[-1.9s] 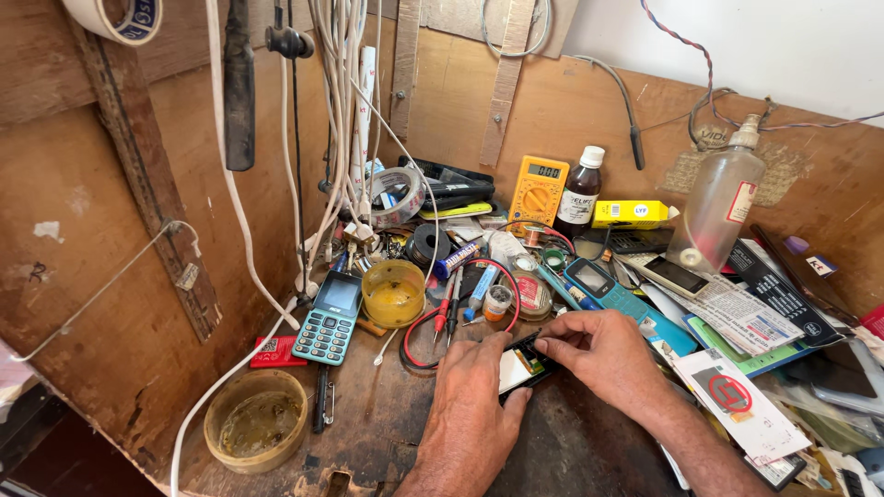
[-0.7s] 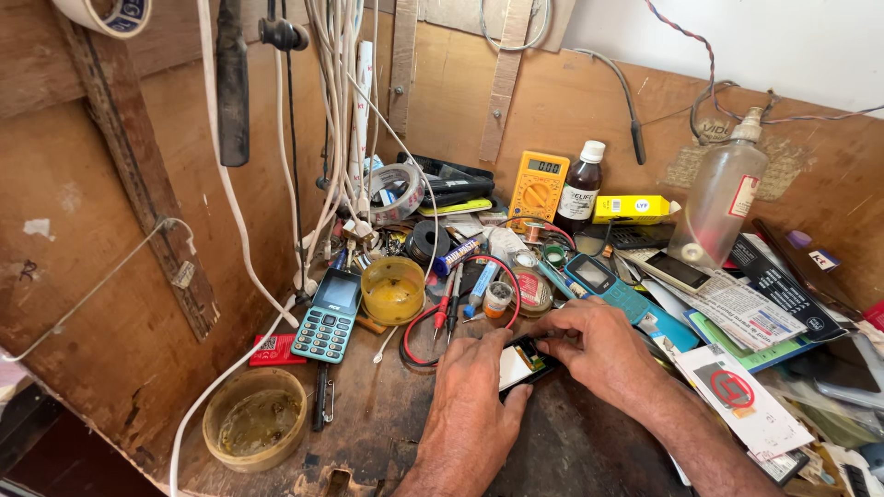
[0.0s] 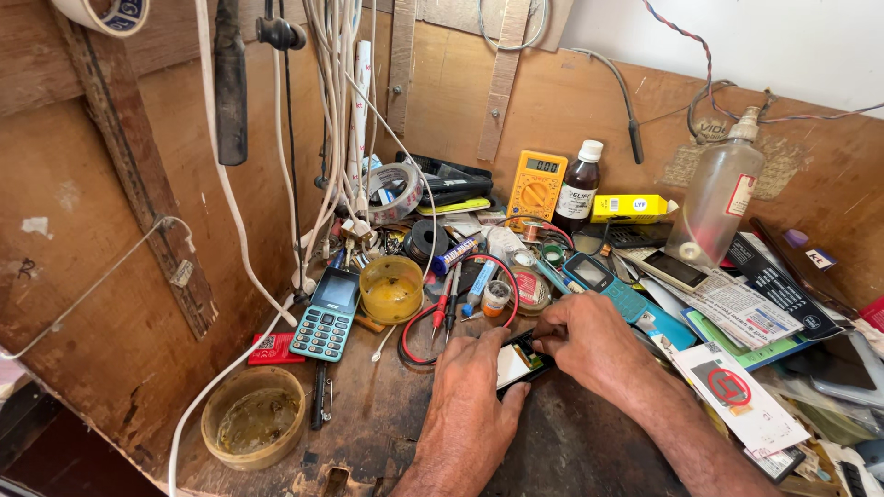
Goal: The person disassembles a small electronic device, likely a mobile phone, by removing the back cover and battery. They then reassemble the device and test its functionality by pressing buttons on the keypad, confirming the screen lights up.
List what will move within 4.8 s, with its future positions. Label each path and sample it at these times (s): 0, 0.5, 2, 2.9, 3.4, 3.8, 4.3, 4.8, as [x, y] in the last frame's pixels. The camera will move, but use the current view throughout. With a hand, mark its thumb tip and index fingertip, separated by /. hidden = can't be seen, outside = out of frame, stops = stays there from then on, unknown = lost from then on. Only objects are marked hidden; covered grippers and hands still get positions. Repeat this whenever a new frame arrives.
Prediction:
right hand: [539, 347]/[539, 336] [559, 327]/[554, 315] [573, 362]/[556, 316] [567, 348]/[563, 318] [541, 345]/[544, 335] [553, 327]/[553, 319] [571, 343]/[562, 311] [577, 367]/[561, 338]

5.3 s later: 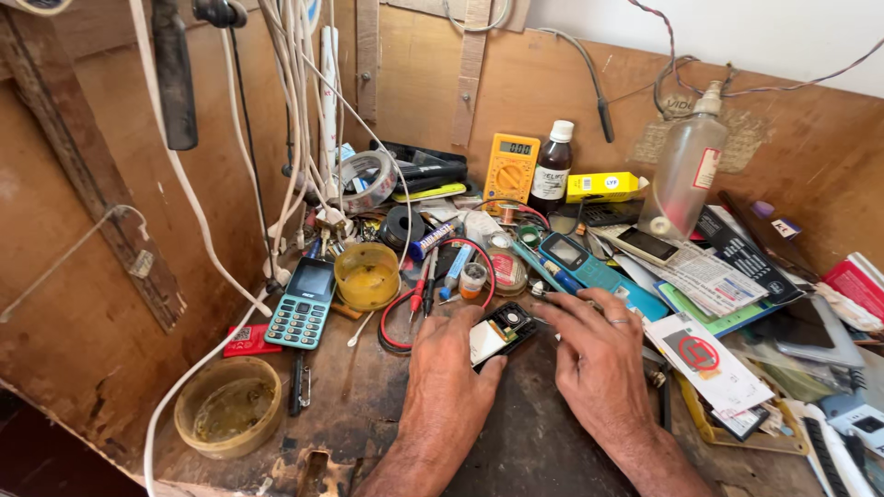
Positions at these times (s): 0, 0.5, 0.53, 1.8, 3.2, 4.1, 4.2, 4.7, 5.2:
black keypad phone with exposed circuit board: [496, 335] [491, 338] [491, 338] [492, 340] [508, 335] [509, 331] [507, 333] [517, 323] [547, 316]
left hand: [498, 366]/[478, 314] [496, 366]/[477, 313] [497, 366]/[477, 313] [481, 366]/[462, 300] [492, 340]/[480, 271] [520, 344]/[502, 281] [511, 359]/[494, 292] [515, 352]/[500, 270] [544, 338]/[509, 251]
right hand: [566, 339]/[541, 306] [556, 351]/[523, 325] [557, 350]/[523, 324] [544, 357]/[524, 325] [552, 340]/[539, 317] [571, 332]/[563, 301] [571, 331]/[562, 301] [567, 319]/[564, 295] [571, 312]/[572, 287]

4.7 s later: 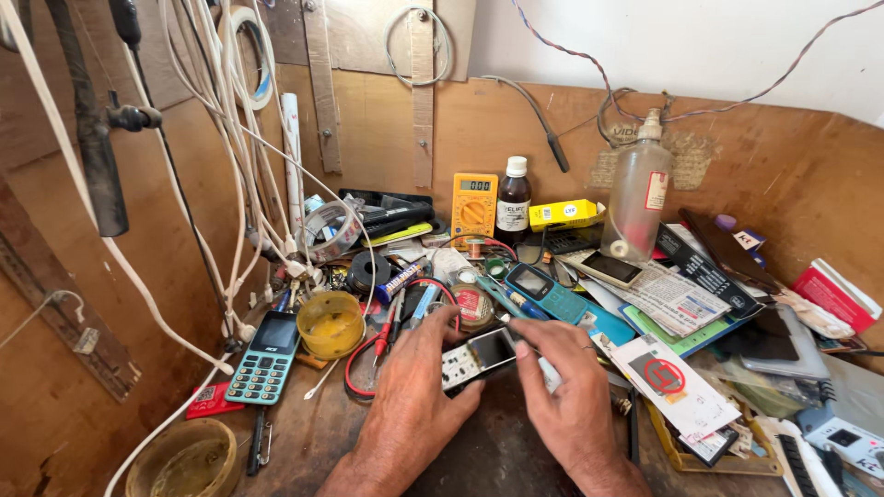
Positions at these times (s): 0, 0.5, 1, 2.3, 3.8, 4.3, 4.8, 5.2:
black keypad phone with exposed circuit board: [474, 358] [510, 346] [509, 343] [499, 352] [479, 349] [492, 345] [492, 358] [495, 354]
left hand: [474, 386]/[452, 308] [501, 370]/[459, 288] [480, 342]/[480, 327] [473, 342]/[481, 332] [471, 342]/[478, 332] [471, 346]/[470, 329] [472, 355]/[470, 339] [471, 348]/[476, 336]
right hand: [522, 349]/[518, 325] [531, 340]/[533, 314] [528, 337]/[533, 312] [517, 354]/[542, 312] [482, 369]/[470, 345] [479, 347]/[484, 322] [476, 357]/[486, 343] [476, 362]/[484, 341]

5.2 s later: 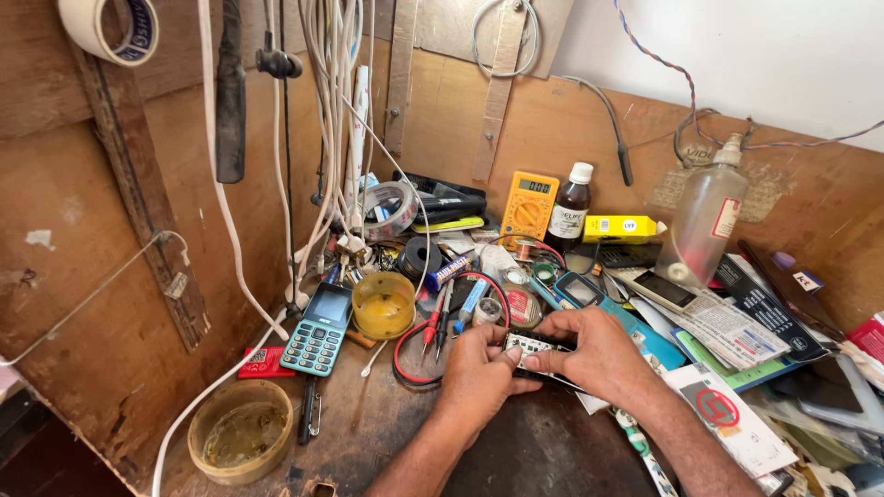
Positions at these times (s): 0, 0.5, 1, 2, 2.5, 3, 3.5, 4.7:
left hand: [519, 349]/[522, 338] [517, 350]/[520, 339] [511, 348]/[518, 333] [533, 354]/[533, 343] [529, 358]/[526, 348] [534, 361]/[539, 344] stops
right hand: [525, 364]/[533, 344] [524, 369]/[539, 353] [524, 368]/[534, 337] [577, 347]/[581, 323] [547, 330]/[555, 310] [550, 330]/[582, 295] [546, 345]/[577, 320] [542, 350]/[565, 316]

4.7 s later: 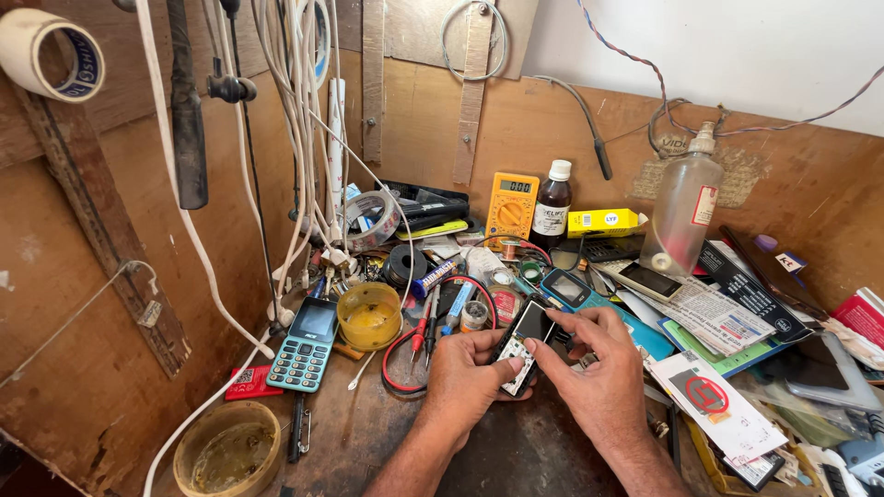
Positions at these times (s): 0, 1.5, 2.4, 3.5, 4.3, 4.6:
black keypad phone with exposed circuit board: [525, 347] [514, 331] [515, 362] [524, 352] [518, 361] [517, 360]
left hand: [521, 361]/[527, 340] [515, 354]/[514, 339] [493, 361]/[494, 339] [501, 353]/[511, 326] [485, 350]/[497, 328] [485, 351]/[496, 333]
right hand: [531, 349]/[552, 313] [527, 353]/[524, 349] [639, 317]/[634, 323] [697, 303]/[690, 302] [883, 325]/[882, 319] [727, 385]/[736, 389]

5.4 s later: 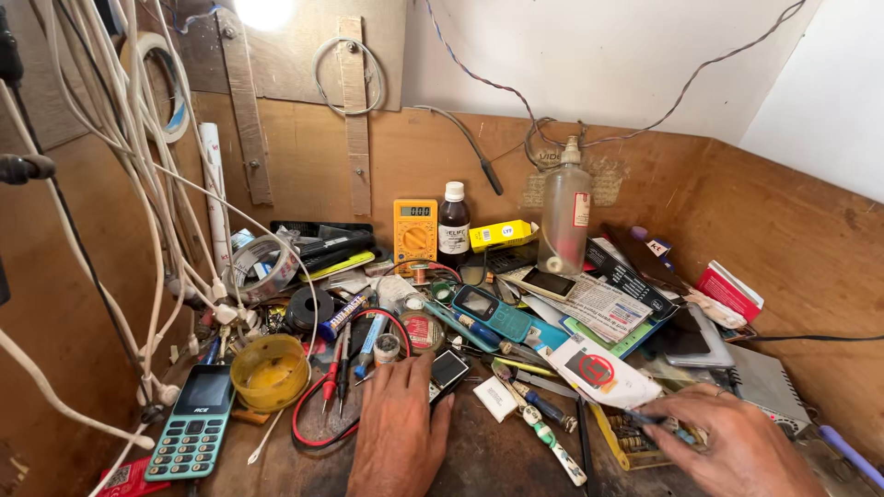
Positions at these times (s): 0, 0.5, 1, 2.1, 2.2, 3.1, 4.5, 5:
black keypad phone with exposed circuit board: [439, 378] [442, 373] [416, 330] [429, 355] [429, 355] [410, 347] [427, 351] [426, 350]
flat black phone battery: [649, 421] [681, 398] [548, 366] [423, 376] [422, 376] [412, 369] hidden hidden
left hand: [449, 400]/[427, 351] [450, 394]/[434, 339] [407, 346]/[410, 319] [401, 348]/[423, 339] [402, 349]/[424, 342] [385, 346]/[411, 331] [425, 376]/[422, 360] [425, 379]/[422, 361]
right hand: [657, 436]/[651, 410] [712, 396]/[707, 370] [573, 378]/[555, 356] [451, 362]/[447, 347] [447, 364]/[443, 346] [456, 366]/[450, 347] [448, 372]/[439, 363] [446, 373]/[440, 366]

